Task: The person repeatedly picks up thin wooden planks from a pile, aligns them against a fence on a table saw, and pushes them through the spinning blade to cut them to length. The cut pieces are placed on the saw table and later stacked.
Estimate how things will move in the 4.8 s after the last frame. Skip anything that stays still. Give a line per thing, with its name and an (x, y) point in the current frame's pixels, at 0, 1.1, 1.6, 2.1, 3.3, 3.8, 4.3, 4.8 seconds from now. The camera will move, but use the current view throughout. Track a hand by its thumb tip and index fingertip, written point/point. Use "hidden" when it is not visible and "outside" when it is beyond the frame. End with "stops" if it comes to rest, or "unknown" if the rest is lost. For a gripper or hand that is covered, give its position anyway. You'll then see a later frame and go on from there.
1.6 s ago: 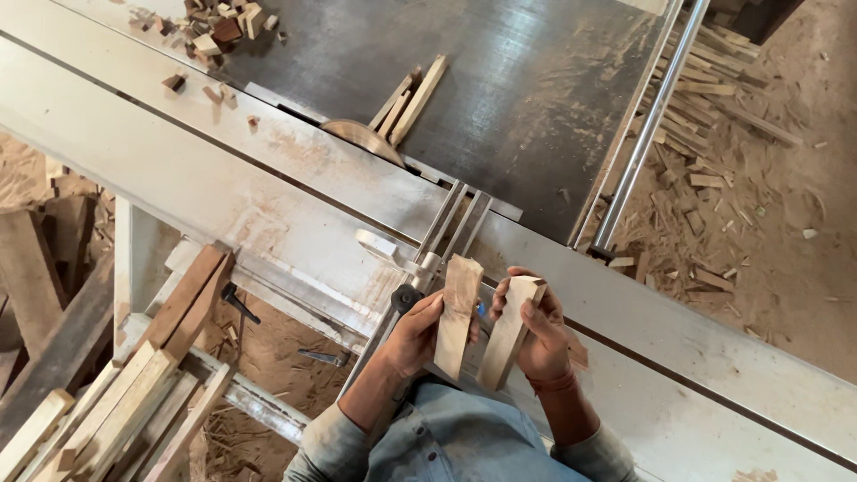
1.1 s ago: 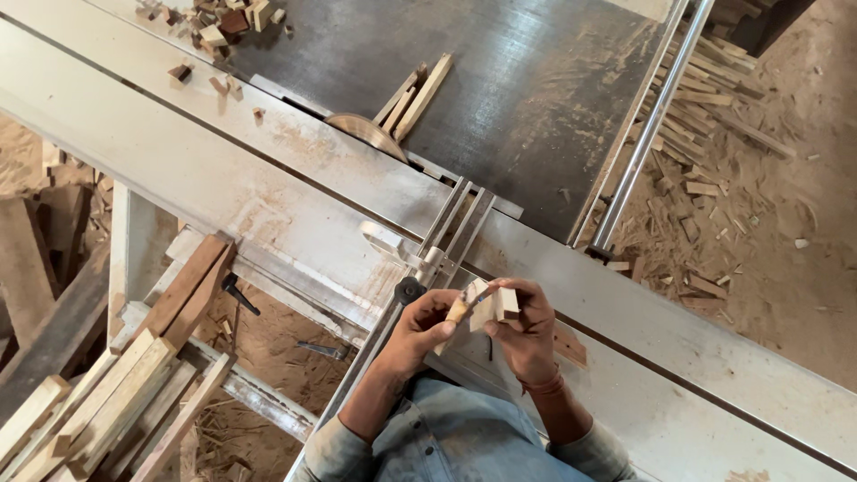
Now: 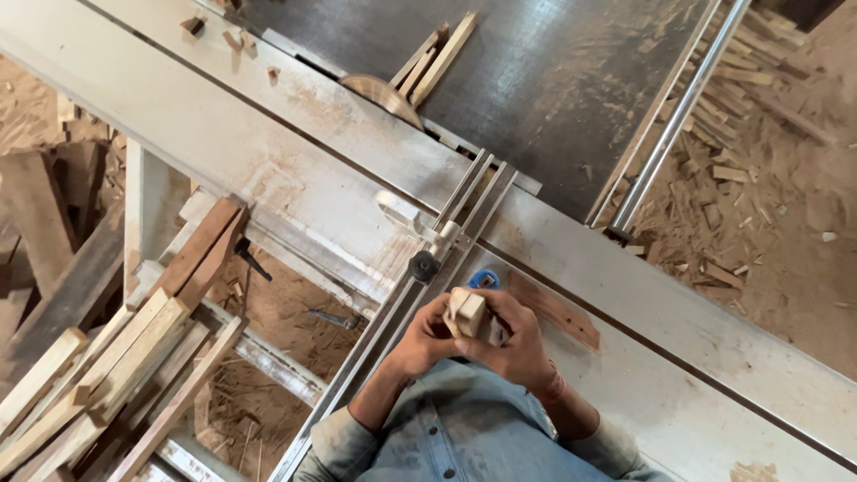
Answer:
thin pale wooden plank: (443, 60) (443, 60) (443, 60) outside (463, 167) (451, 192) (452, 188) (452, 183)
curved metal flip stop: (407, 216) (407, 216) (407, 216) (407, 216) (405, 216) (416, 225) (420, 245) (427, 248)
left hand: (470, 345)/(472, 309) (415, 302)/(411, 291) (424, 330)/(424, 322) (423, 321)/(422, 316) (380, 176)/(406, 180) (389, 190)/(401, 197) (411, 245)/(404, 218) (421, 234)/(407, 218)
right hand: (458, 340)/(467, 294) (608, 102)/(636, 72) (468, 38)/(454, 0) (466, 9)/(481, 4) (498, 119)/(483, 113) (488, 151)/(469, 145) (487, 153)/(475, 142) (498, 136)/(493, 124)

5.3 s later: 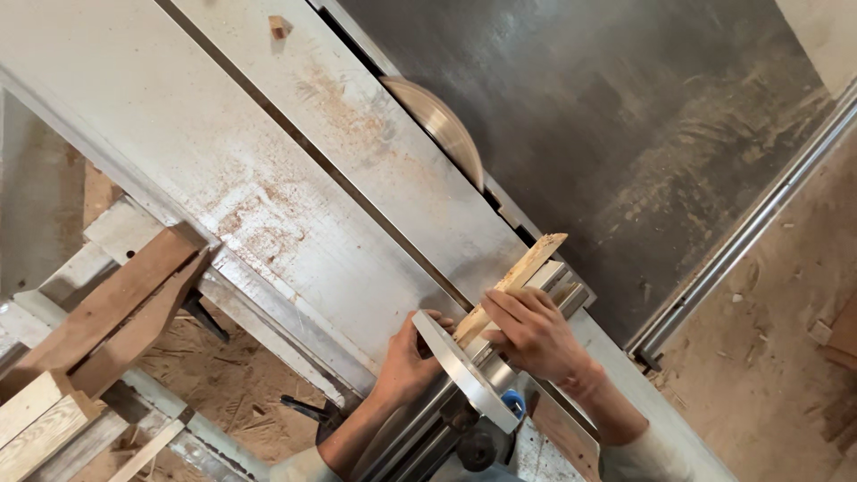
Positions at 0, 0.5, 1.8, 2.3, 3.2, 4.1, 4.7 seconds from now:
thin pale wooden plank: (510, 284) (510, 289) (516, 296) (510, 297) (583, 334) (490, 399) (522, 256)
curved metal flip stop: (462, 371) (455, 366) (452, 359) (467, 369) (443, 343) (452, 363) (460, 379)
left hand: (456, 350)/(439, 317) (453, 352)/(440, 318) (453, 355)/(440, 321) (441, 363)/(437, 322) (414, 344)/(420, 305) (479, 449)/(429, 414) (442, 376)/(449, 323)
right hand: (485, 327)/(489, 306) (484, 325)/(487, 311) (489, 334)/(495, 330) (474, 349)/(487, 325) (570, 389)/(578, 392) (570, 462)/(553, 434) (602, 250)/(592, 242)

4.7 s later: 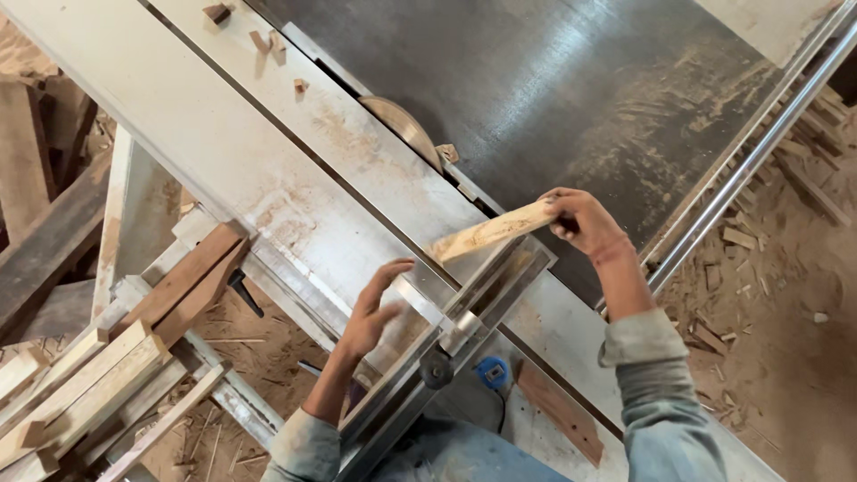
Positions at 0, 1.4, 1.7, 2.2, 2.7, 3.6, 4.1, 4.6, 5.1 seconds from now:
thin pale wooden plank: (493, 230) (487, 248) (486, 249) (488, 247) (487, 243) (488, 247) (487, 253) stops
left hand: (408, 308)/(411, 264) (410, 311)/(442, 295) (407, 314)/(445, 296) (442, 273)/(453, 280) (459, 284)/(454, 283) stops
right hand: (548, 208)/(541, 204) (529, 210)/(526, 205) (541, 217)/(535, 209) (528, 293)/(529, 288) (453, 301)/(451, 292) (458, 300)/(457, 296) (462, 302)/(461, 299) (467, 293)/(464, 291) (525, 232)/(522, 224)

